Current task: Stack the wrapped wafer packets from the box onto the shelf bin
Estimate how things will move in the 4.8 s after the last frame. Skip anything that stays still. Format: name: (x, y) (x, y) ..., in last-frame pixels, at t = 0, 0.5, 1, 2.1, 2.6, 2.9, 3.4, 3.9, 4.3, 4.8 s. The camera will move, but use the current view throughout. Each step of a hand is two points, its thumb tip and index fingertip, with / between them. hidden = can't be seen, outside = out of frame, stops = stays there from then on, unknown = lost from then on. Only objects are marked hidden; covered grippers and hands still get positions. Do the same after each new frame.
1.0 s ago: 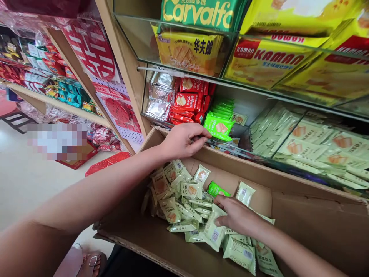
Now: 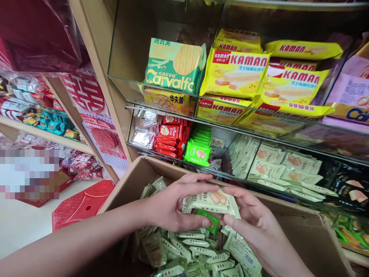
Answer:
pale green wafer packet: (212, 202) (213, 203) (222, 151) hidden hidden hidden (218, 144) stops
pale green wafer packet: (230, 219) (230, 219) (230, 219) (230, 219) (230, 219) (230, 219) (230, 220) (224, 221) (214, 211) (215, 201)
left hand: (206, 224)/(222, 190) (207, 210)/(207, 191) (180, 157)/(183, 156) (181, 164)/(186, 164) (181, 164)/(186, 164) (178, 163)/(183, 163) (180, 166)/(184, 164) (180, 169)/(187, 168) (220, 222)/(223, 220) (208, 212)/(208, 192)
right hand: (227, 215)/(223, 192) (218, 202)/(213, 194) (228, 152)/(230, 147) (218, 143)/(222, 142) (218, 144)/(222, 144) unknown

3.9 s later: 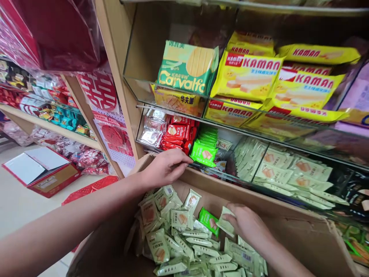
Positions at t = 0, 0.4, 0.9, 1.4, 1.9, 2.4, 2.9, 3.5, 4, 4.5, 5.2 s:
pale green wafer packet: (227, 221) (220, 208) (221, 198) (229, 200) (222, 147) hidden hidden hidden (225, 146) stops
left hand: (187, 166)/(194, 165) (226, 218)/(228, 217) (214, 208)/(214, 189) (214, 209)/(215, 189) (185, 157)/(188, 156) (184, 160)/(190, 160) (184, 162)/(190, 162) (185, 161)/(191, 161) (185, 163)/(191, 162) (187, 175)/(194, 175) (207, 219)/(203, 213)
right hand: (226, 214)/(227, 218) (230, 195)/(224, 204) (243, 204)/(231, 193) (239, 200)/(238, 189) (224, 146)/(222, 145) (217, 139)/(220, 137) (222, 140)/(225, 140) (222, 142)/(226, 140) (221, 203)/(222, 208) (216, 227)/(211, 222) (217, 200)/(216, 208)

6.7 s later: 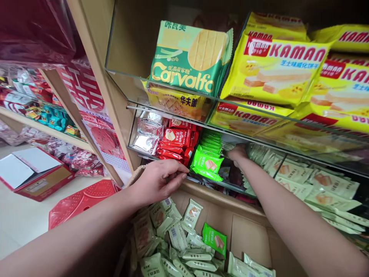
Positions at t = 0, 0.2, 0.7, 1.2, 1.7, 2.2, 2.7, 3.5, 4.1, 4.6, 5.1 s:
pale green wafer packet: hidden hidden hidden hidden (203, 260) (244, 255) (242, 246) (226, 156) (225, 150) (228, 152) (231, 155)
left hand: (184, 177)/(189, 175) (184, 177)/(190, 175) (182, 176)/(188, 174) (183, 176)/(188, 175) (200, 213)/(213, 210) (232, 224)/(228, 218) (230, 246)/(221, 212) (191, 171)/(192, 169) (191, 172)/(193, 171) stops
right hand: (225, 148)/(230, 146) (225, 148)/(230, 146) (226, 149)/(231, 142) (200, 276)/(198, 266) (198, 274)/(197, 254) (244, 235)/(234, 238) (234, 251)/(228, 229) (226, 155)/(229, 155) (226, 152)/(229, 149) stops

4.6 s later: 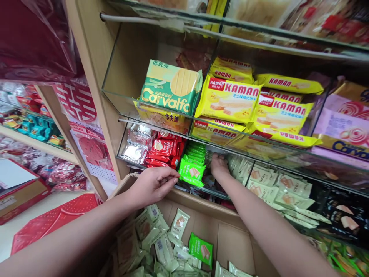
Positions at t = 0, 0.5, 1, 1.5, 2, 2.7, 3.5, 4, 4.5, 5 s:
bright green wafer packet: (201, 249) (201, 249) (196, 245) (202, 247) (201, 257) (204, 256) (207, 254) stops
pale green wafer packet: hidden hidden hidden hidden hidden (192, 261) (197, 246) (211, 241) (211, 188) (211, 168)
left hand: (177, 180)/(179, 180) (175, 180)/(178, 180) (176, 183)/(179, 181) (185, 214)/(193, 204) unknown
right hand: (212, 161)/(214, 157) (212, 163)/(214, 156) (200, 265)/(192, 247) (198, 253)/(197, 243) (193, 268)/(193, 257) (199, 243)/(197, 256) (215, 234)/(222, 253) (211, 242)/(209, 225) unknown

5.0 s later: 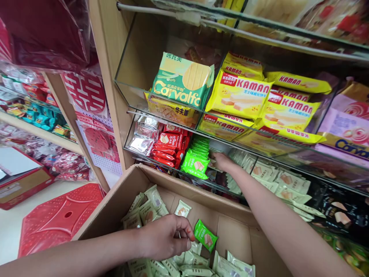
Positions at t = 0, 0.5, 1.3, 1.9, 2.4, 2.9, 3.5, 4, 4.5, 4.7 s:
pale green wafer packet: hidden hidden hidden hidden hidden (195, 230) (191, 252) (193, 249) (199, 236) (200, 234)
left hand: (192, 248)/(193, 246) (190, 253)/(190, 253) (182, 261)/(189, 255) unknown
right hand: (209, 161)/(210, 159) (215, 157)/(216, 158) (215, 157)/(218, 155) (217, 171)/(219, 169) outside (202, 224)/(200, 228) (198, 230)/(197, 235) unknown

